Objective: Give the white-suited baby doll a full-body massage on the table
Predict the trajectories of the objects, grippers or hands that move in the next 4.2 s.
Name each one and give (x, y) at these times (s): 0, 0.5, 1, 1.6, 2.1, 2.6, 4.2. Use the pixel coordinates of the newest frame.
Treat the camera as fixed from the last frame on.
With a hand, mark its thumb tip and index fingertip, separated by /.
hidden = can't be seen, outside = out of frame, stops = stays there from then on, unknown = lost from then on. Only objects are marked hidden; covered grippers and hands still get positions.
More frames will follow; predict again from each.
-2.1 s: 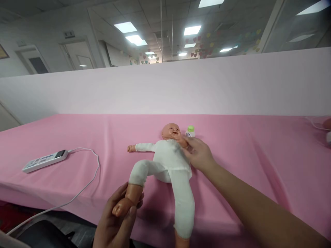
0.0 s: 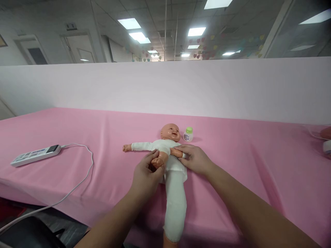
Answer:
left hand: (163, 165)/(158, 151) (142, 219)/(137, 194) (140, 232)/(140, 204) (168, 166)/(161, 150) (138, 229)/(132, 199) unknown
right hand: (181, 158)/(172, 150) (202, 140)/(203, 138) (196, 140)/(200, 130) (179, 157)/(170, 154) (200, 140)/(205, 135) (195, 141)/(202, 131) (194, 139)/(201, 127)

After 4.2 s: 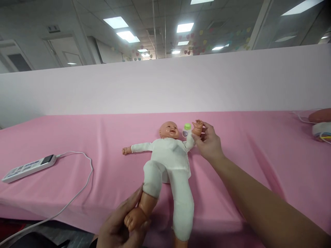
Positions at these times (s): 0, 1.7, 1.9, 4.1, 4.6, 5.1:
white-suited baby doll: (170, 157) (173, 156) (173, 158) (168, 157) (167, 157) (160, 154)
left hand: (149, 223)/(141, 193) (159, 203)/(149, 179) (163, 169)/(155, 155) (135, 148)/(134, 146) (138, 137)/(136, 132) (153, 138)/(156, 135)
right hand: (194, 135)/(199, 122) (184, 139)/(185, 130) (174, 152)/(167, 147) unknown

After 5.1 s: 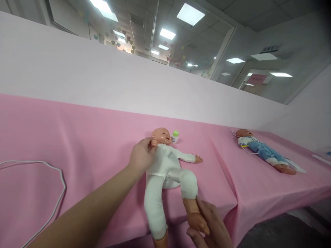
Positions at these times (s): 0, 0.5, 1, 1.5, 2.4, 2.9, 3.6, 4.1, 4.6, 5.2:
left hand: (156, 146)/(157, 143) (160, 157)/(163, 152) (136, 140)/(135, 142) (143, 142)/(142, 142) (157, 153)/(157, 147) (129, 139)/(131, 141) (162, 160)/(162, 150) (142, 142)/(141, 141) (146, 142)/(143, 139) (163, 163)/(163, 151)
right hand: (191, 226)/(199, 201) (173, 168)/(177, 155) (192, 244)/(196, 222) unknown

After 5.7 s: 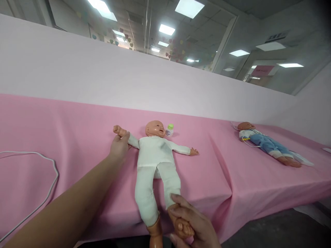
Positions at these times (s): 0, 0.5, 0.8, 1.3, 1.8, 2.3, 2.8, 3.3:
left hand: (128, 132)/(128, 134) (142, 139)/(140, 136) (156, 155)/(157, 144) (144, 141)/(143, 138) (132, 133)/(132, 135) (154, 154)/(156, 143) (133, 135)/(134, 138) (134, 134)/(135, 137)
right hand: (175, 230)/(172, 211) (177, 226)/(174, 208) (172, 189)/(172, 175) (179, 210)/(177, 192) (182, 234)/(178, 217) (170, 181)/(170, 167) (181, 225)/(179, 206) (181, 226)/(180, 209)

